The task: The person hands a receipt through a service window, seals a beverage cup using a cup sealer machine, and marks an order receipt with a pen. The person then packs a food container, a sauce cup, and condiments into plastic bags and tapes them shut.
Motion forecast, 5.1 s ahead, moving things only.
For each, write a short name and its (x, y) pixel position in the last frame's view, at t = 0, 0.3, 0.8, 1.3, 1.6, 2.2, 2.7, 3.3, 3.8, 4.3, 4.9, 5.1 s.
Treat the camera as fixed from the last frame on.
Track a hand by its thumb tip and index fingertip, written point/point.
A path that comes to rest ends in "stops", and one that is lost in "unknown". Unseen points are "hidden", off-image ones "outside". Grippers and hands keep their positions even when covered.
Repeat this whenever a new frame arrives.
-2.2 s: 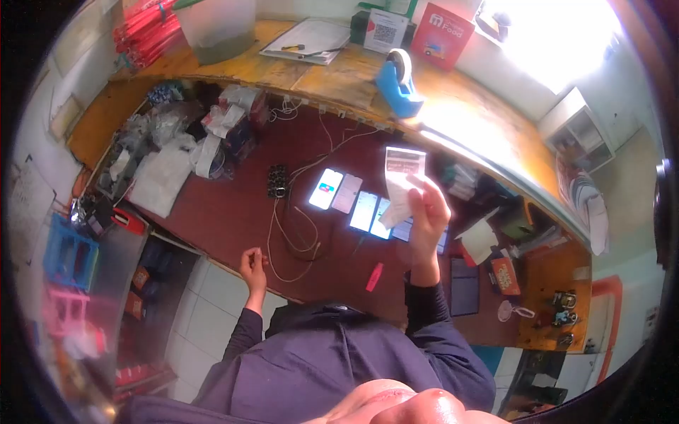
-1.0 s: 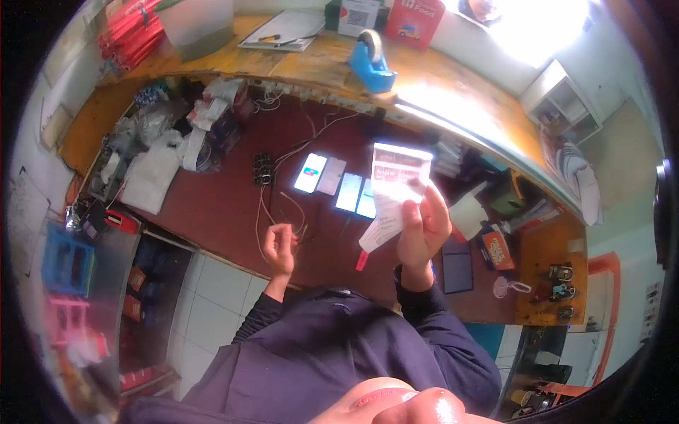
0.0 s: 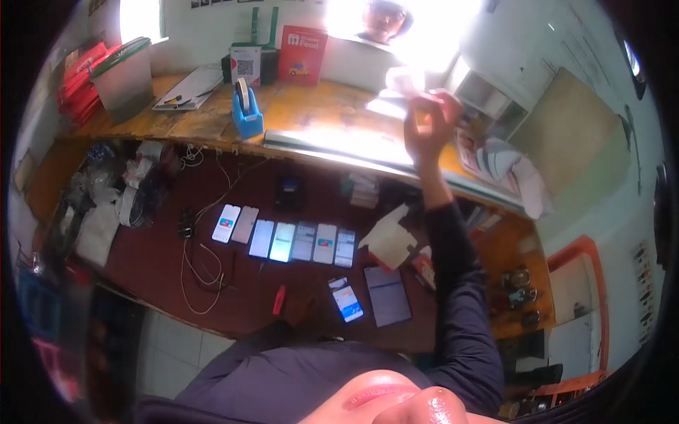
white paper receipt: (399, 91) (402, 44) hidden hidden hidden hidden hidden hidden hidden hidden hidden hidden
plastic cup of orange drink: hidden hidden hidden hidden hidden outside (520, 411) (565, 417) (553, 411) (554, 412) hidden hidden
left hand: (317, 303)/(311, 300) (308, 293)/(302, 292) (299, 290)/(293, 292) (293, 285)/(287, 289) (288, 282)/(282, 286) (406, 400)/(398, 401) (462, 391)/(456, 394) (540, 400)/(534, 412) (526, 406)/(520, 413) (530, 414)/(525, 417) (543, 411)/(544, 404) (544, 412)/(544, 404)
right hand: (413, 105)/(417, 101) (403, 57)/(406, 58) (393, 60)/(397, 62) (382, 61)/(388, 62) (330, 126)/(328, 115) outside (508, 410)/(521, 402) (552, 423)/(561, 415) (544, 413)/(554, 406) (546, 418)/(554, 412) unknown

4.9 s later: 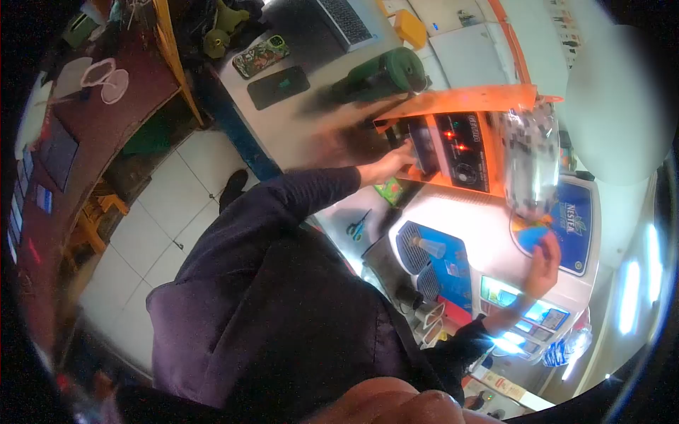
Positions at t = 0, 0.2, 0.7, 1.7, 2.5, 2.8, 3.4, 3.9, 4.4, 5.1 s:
cup sealer lever handle: (581, 178) (581, 178) (581, 178) hidden hidden hidden hidden (569, 237) (499, 241) (502, 246)
roll of patterned sealing film: (532, 161) (532, 161) (532, 161) (515, 180) (518, 187) (521, 183) (522, 179) (529, 174) (547, 213) (547, 213)
green packet: (388, 191) (388, 191) (388, 191) (388, 191) (388, 191) (388, 191) (388, 191) (388, 191) (388, 191) (415, 209)
left hand: (415, 158)/(415, 139) (418, 158)/(415, 139) (435, 163)/(438, 127) (527, 174)/(549, 170) (527, 172)/(544, 159) (527, 179)/(542, 165) (535, 189)/(548, 171) (532, 185)/(546, 167) (413, 220)/(420, 215) (389, 195)/(398, 189)
right hand: (539, 248)/(546, 237) (549, 248)/(554, 238) (604, 159)/(608, 154) unknown

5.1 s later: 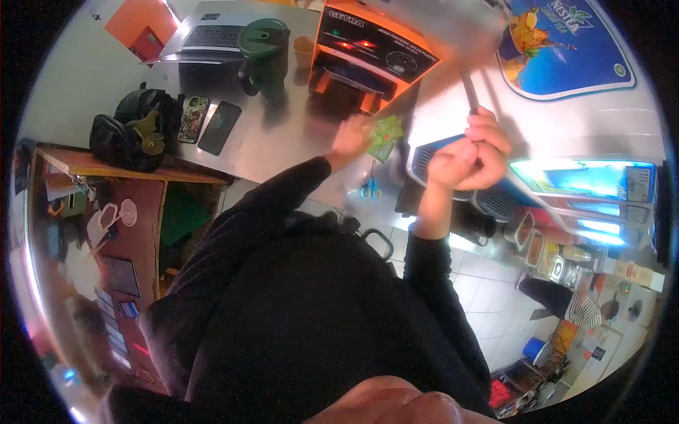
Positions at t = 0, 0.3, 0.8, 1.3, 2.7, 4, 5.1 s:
plastic cup of orange drink: hidden hidden hidden hidden (336, 91) (209, 343) outside
metal sliding tray of the cup sealer: (349, 83) (349, 83) (349, 83) (349, 83) (332, 111) hidden hidden
cup sealer lever handle: (474, 110) (474, 111) (481, 111) (482, 110) outside hidden hidden
green packet: (384, 137) (377, 133) (435, 146) (435, 146) hidden hidden hidden
left hand: (370, 138)/(374, 127) (366, 164)/(374, 156) (291, 157)/(292, 152) (278, 140)/(277, 138) (296, 126)/(312, 134) (229, 342)/(234, 328) outside
right hand: (470, 146)/(472, 141) (470, 149)/(474, 144) (471, 152)/(474, 147) (471, 144)/(473, 146) (331, 109)/(344, 74) (210, 351)/(199, 343) outside

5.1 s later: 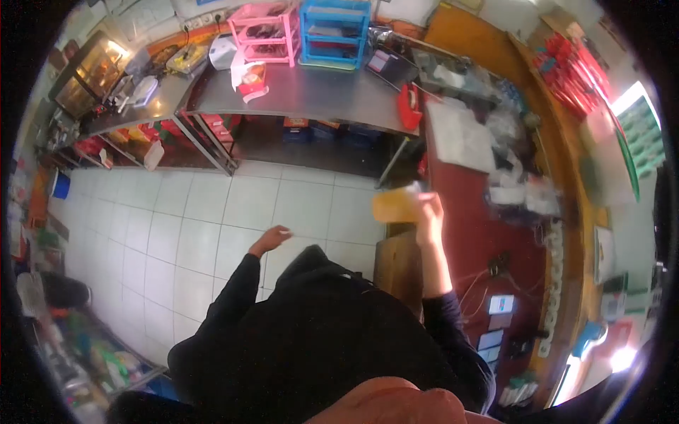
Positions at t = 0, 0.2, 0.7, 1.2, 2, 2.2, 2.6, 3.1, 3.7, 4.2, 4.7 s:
plastic cup of orange drink: (397, 205) (379, 125) (366, 80) stops
order receipt with pink highlight: (255, 94) (255, 94) (257, 78) (281, 86) (336, 12) (329, 6) outside outside outside stops
black pen: hidden hidden hidden hidden (347, 23) (344, 12) (353, 6) outside outside outside outside
left hand: (292, 238)/(290, 232) (267, 201)/(264, 201) (257, 96)/(250, 92) (274, 95)/(272, 93) (325, 14)/(324, 11) outside outside outside outside outside outside
right hand: (418, 202)/(420, 196) (383, 117)/(394, 101) (358, 72)/(362, 59) (411, 90)/(416, 88) (337, 21)/(338, 28) (330, 13)/(332, 20) outside/(352, 9) outside outside (329, 4)/outside (328, 5)/outside

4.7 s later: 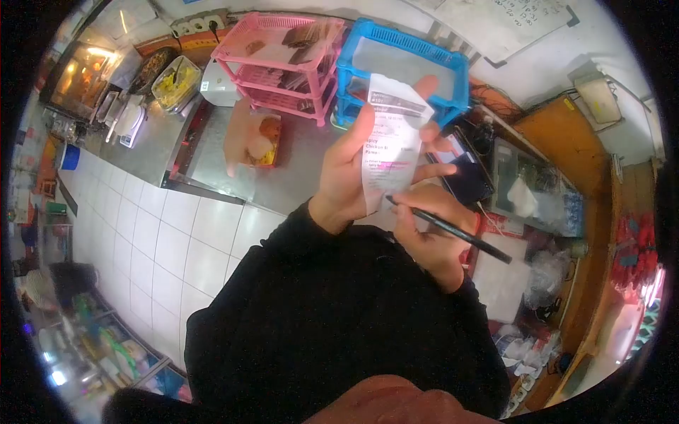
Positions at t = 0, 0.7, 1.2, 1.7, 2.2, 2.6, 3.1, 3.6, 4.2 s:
order receipt with pink highlight: (392, 141) (384, 142) (379, 148) (390, 162) stops
black pen: (449, 228) (482, 210) hidden hidden hidden hidden hidden hidden hidden
paper food box with chicken and rice: (257, 138) (257, 138) (257, 138) (256, 140) (322, 187) (376, 203) (383, 201) (381, 202) (368, 208)
small condiment sachet: hidden hidden hidden hidden hidden hidden (524, 170) (522, 172) (559, 156)
left hand: (358, 98)/(421, 82) (338, 97)/(407, 78) (363, 126)/(381, 122) (264, 161)/(250, 162) (303, 212)/(302, 208) (341, 214)/(341, 208) (350, 213)/(347, 206) (347, 214)/(343, 206) (332, 211)/(328, 199)
right hand: (403, 207)/(412, 195) (480, 208)/(480, 209) (482, 214)/(489, 216) (495, 226)/(506, 226) (533, 192)/(535, 188) (520, 175)/(522, 169) (524, 176)/(523, 170) (520, 176)/(520, 169) (557, 162)/(559, 159)

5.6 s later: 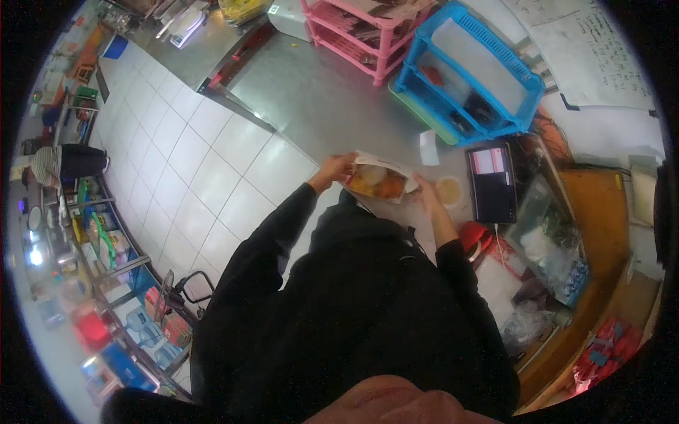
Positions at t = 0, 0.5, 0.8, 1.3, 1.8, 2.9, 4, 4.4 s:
order receipt with pink highlight: (429, 147) (429, 147) (429, 147) (429, 147) (429, 147) hidden (434, 144) (409, 193)
paper food box with chicken and rice: (378, 179) (378, 179) (379, 176) (381, 179) (387, 184) (417, 161) (385, 179) (385, 179)
wooden cabinet door: hidden hidden hidden hidden hidden hidden (377, 360) (353, 400)
left hand: (354, 154)/(357, 159) (363, 164)/(355, 146) (363, 187)/(386, 170) (366, 201)/(382, 167) (373, 196)/(393, 174) (408, 182)/(409, 136) (422, 166)/(430, 169) (401, 211)/(407, 209)
right hand: (413, 178)/(410, 179) (396, 176)/(413, 166) (390, 192)/(385, 160) (382, 198)/(385, 169) (481, 271)/(479, 270) (406, 188)/(410, 202) (403, 290)/(400, 288) (370, 348)/(371, 346)

